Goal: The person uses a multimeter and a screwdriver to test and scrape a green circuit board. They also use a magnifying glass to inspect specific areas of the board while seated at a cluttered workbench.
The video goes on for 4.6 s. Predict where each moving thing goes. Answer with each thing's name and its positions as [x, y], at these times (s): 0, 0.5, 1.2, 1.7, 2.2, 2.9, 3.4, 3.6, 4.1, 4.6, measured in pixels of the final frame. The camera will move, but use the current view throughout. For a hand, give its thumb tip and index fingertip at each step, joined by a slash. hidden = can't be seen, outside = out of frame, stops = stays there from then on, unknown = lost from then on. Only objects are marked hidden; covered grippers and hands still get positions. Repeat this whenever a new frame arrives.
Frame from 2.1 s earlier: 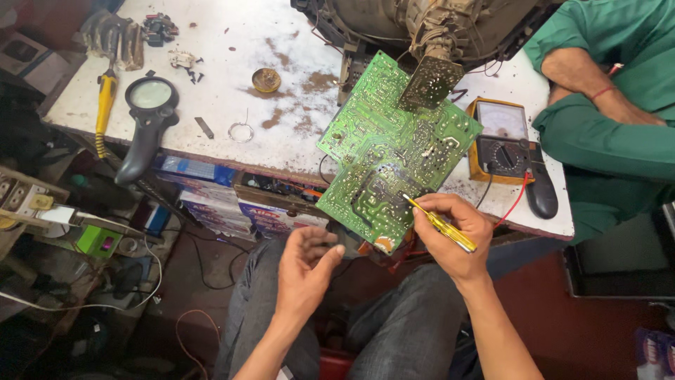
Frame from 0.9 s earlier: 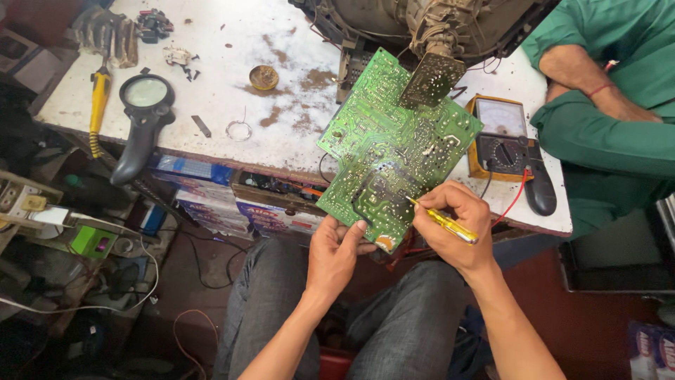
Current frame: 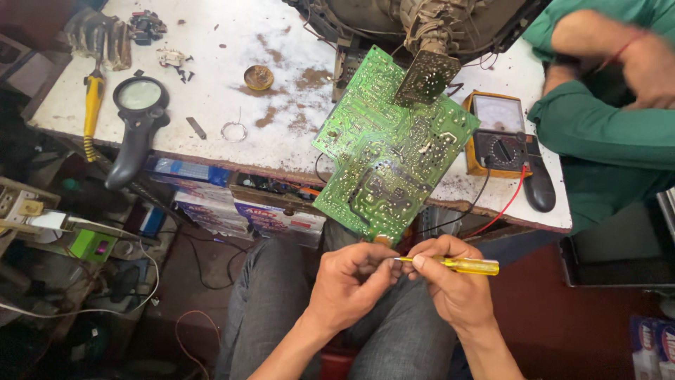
yellow screwdriver: [448, 264] [474, 246] [434, 229] [430, 226] [432, 227] [434, 228] [433, 226] [438, 226] [436, 229] [430, 229]
left hand: [389, 262]/[395, 256] [336, 241]/[334, 244] [353, 222]/[352, 211] stops
right hand: [422, 259]/[426, 258] [441, 231]/[449, 229] [409, 214]/[419, 214] [406, 209]/[417, 210] [409, 211]/[419, 212] [411, 211]/[426, 214] stops

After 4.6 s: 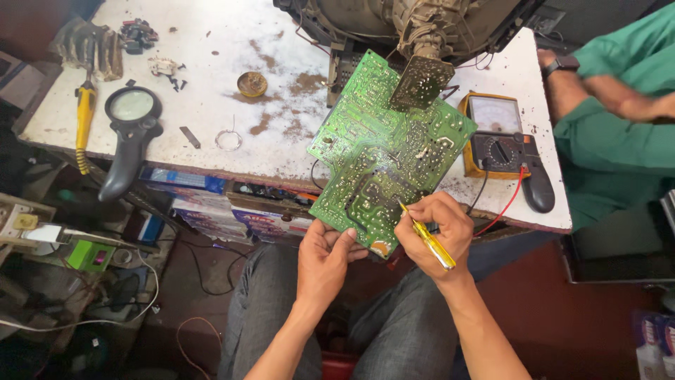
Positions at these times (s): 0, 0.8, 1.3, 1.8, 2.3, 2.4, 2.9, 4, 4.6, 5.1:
yellow screwdriver: [427, 235] [428, 241] [432, 239] [434, 237] [465, 254] [465, 266] [469, 286] [439, 217] stops
left hand: [352, 229]/[352, 219] [351, 230]/[350, 219] [350, 230]/[350, 220] [350, 230]/[350, 221] [398, 259]/[395, 234] [409, 260]/[409, 246] [358, 262]/[357, 264] [349, 231]/[351, 228] [348, 231]/[351, 223] [347, 231]/[349, 222]
right hand: [405, 214]/[420, 219] [406, 218]/[422, 221] [407, 218]/[423, 221] [408, 218]/[421, 221] [443, 242]/[453, 251] [440, 251]/[451, 262] [435, 267]/[446, 276] [414, 213]/[418, 208] stops

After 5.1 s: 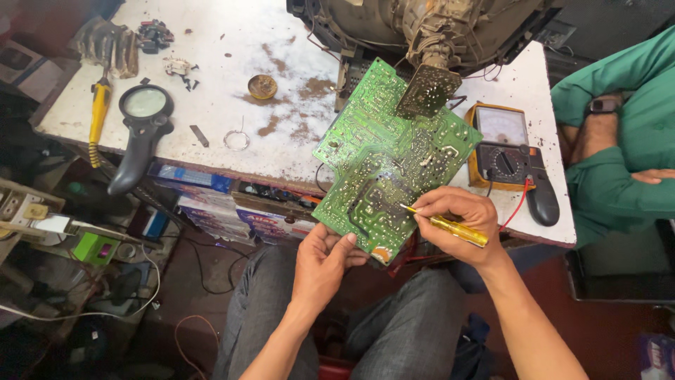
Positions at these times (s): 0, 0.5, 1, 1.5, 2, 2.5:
yellow screwdriver: [446, 225] [443, 221] [446, 222] [283, 186] [230, 118] [241, 134]
green circuit board: [394, 158] [393, 159] [388, 162] [364, 154] stops
yellow soldering iron: [102, 94] [102, 94] [102, 94] [102, 94] [73, 87] [191, 222]
left hand: [351, 235]/[354, 226] [351, 236]/[354, 226] [350, 238]/[354, 232] [237, 242]/[226, 233] [77, 123]/[62, 124] [181, 291]/[170, 279]
right hand: [419, 220]/[422, 215] [417, 218]/[420, 212] [420, 217]/[425, 214] [294, 208]/[304, 201] [235, 151]/[257, 141] [195, 265]/[195, 249]

